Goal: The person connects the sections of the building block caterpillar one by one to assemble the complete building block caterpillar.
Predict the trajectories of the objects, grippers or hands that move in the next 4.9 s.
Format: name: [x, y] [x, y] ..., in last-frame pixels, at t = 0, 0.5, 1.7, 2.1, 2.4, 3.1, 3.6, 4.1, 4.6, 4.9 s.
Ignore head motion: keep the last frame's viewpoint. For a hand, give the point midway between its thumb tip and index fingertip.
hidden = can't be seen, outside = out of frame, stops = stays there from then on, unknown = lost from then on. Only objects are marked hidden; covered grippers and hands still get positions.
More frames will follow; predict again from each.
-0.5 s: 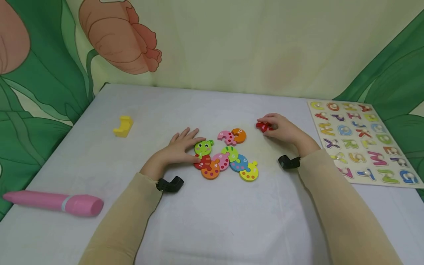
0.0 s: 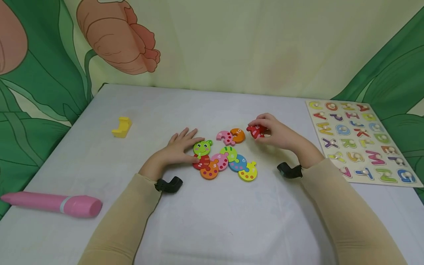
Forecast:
red caterpillar block: [256, 131] [260, 140] [262, 159] [261, 159] [259, 160] [258, 162] [258, 160] [258, 162] stops
right hand: [255, 134] [252, 140] [258, 156] [258, 159] [256, 159] [256, 164] [257, 163] [256, 164] [256, 164] [243, 147]

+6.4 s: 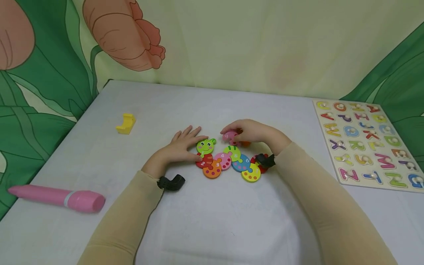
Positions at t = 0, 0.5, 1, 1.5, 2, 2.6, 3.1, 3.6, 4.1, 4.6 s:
pink dotted caterpillar block: [231, 137] [247, 139] [270, 145] [269, 154] stops
orange caterpillar tail block: [245, 143] [245, 143] [245, 143] [245, 143] [245, 143] [245, 143] [245, 143] [245, 141] [265, 147] [279, 157]
right hand: [229, 136] [246, 139] [267, 148] [267, 156] [268, 159] [269, 159] [253, 138] [245, 142] [264, 147] [276, 156]

